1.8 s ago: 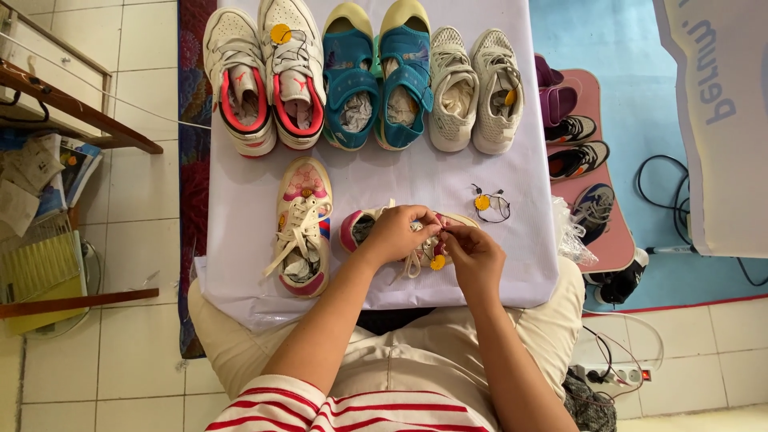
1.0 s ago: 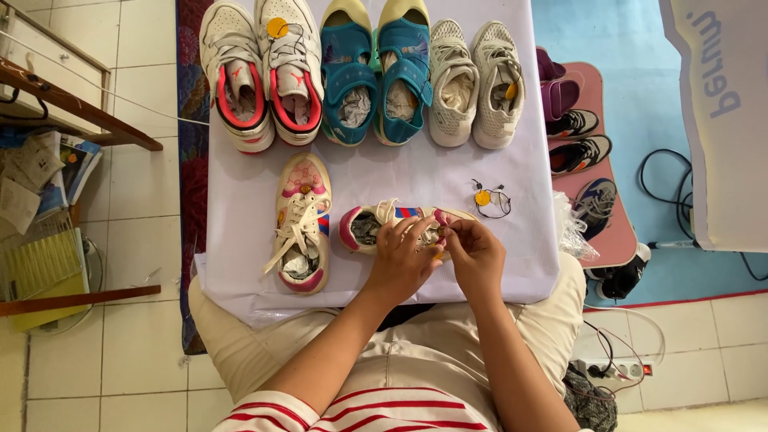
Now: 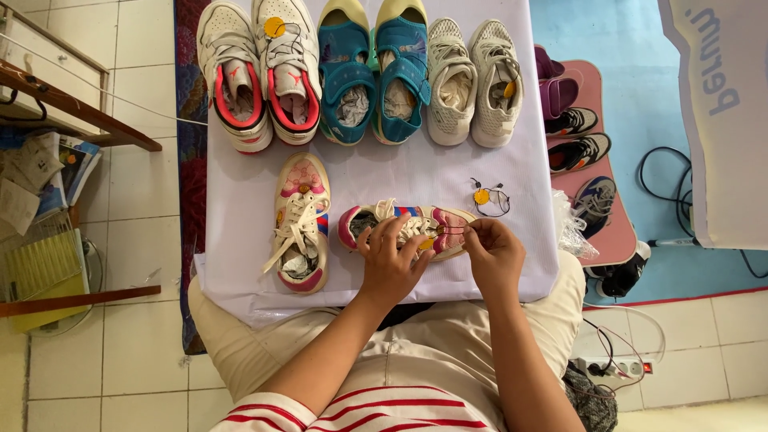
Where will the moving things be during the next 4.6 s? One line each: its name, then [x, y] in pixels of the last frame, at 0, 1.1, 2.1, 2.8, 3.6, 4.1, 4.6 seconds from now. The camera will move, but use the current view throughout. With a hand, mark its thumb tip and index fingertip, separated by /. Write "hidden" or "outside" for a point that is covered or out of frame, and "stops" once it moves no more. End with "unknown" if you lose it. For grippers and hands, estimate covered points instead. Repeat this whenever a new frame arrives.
yellow tag with black cord: [428, 242] [428, 239] [425, 243] [425, 234] stops
left hand: [433, 250]/[424, 240] [434, 243]/[423, 233] [432, 244]/[434, 221] [444, 226]/[449, 222] [440, 224]/[443, 220] [442, 231]/[445, 225] [441, 231]/[443, 225]
right hand: [470, 230]/[470, 230] [467, 232]/[467, 231] [466, 236]/[466, 234] [459, 233]/[461, 226] [457, 234]/[462, 225] [452, 234]/[468, 222] [447, 235]/[454, 226]

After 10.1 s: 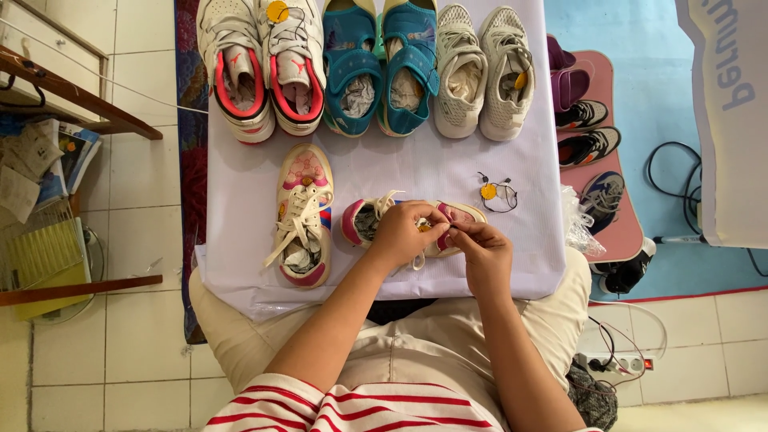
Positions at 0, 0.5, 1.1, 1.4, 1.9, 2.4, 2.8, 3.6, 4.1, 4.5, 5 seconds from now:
cream and pink sneaker: [412, 226] [412, 226] [412, 226] [412, 226] [412, 226] [413, 225] [414, 227] [409, 221] [408, 205] [420, 209] [418, 212]
yellow tag with black cord: [425, 226] [425, 227] [425, 226] [426, 227] [424, 227] [428, 208] stops
left hand: [444, 229]/[447, 225] [443, 226]/[446, 220] [445, 228]/[445, 220] [444, 225]/[448, 212] [438, 221]/[447, 205] [418, 220]/[425, 199] [382, 256]/[389, 193] [387, 260]/[368, 207] [405, 243]/[365, 200] [417, 278]/[392, 228] [398, 266]/[389, 231]
right hand: [451, 233]/[456, 224] [451, 232]/[455, 221] [453, 231]/[455, 221] [455, 227]/[457, 218] [466, 228]/[468, 220] [474, 227]/[477, 215] [514, 224]/[518, 212] [510, 226]/[515, 214] [491, 220]/[496, 215] [497, 224]/[498, 220] [503, 224]/[504, 219]

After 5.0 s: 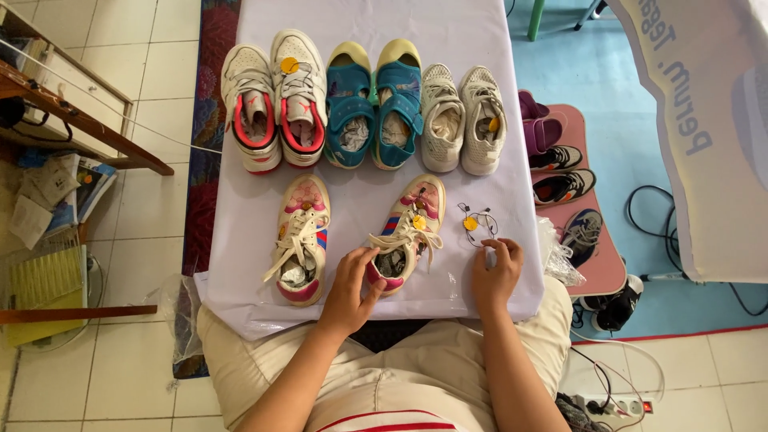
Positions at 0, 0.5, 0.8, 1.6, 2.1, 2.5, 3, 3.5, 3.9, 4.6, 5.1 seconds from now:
cream and pink sneaker: [406, 235] [406, 235] [407, 234] [407, 234] [408, 235] [407, 237] [406, 233] [411, 233] [416, 229] stops
cream and pink sneaker: [302, 239] [302, 239] [303, 240] [303, 239] [305, 241] [303, 237] [302, 240] [363, 247] [367, 242] stops
left hand: [386, 282]/[378, 250] [275, 272]/[248, 247] [322, 295]/[288, 271] [325, 302]/[299, 291] [329, 298]/[300, 283] [319, 295]/[297, 276] [315, 303]/[301, 282] [373, 314]/[356, 290] [360, 313]/[327, 260] [371, 304]/[341, 249] [372, 307]/[346, 253]
right hand: [485, 250]/[486, 245] [425, 266]/[441, 248] [380, 302]/[390, 277] [378, 295]/[393, 265] [375, 296]/[391, 266] [375, 295]/[393, 263] [379, 294]/[399, 265] [397, 286]/[417, 282] [387, 288]/[391, 260] [379, 309]/[388, 294] [410, 296]/[404, 275]

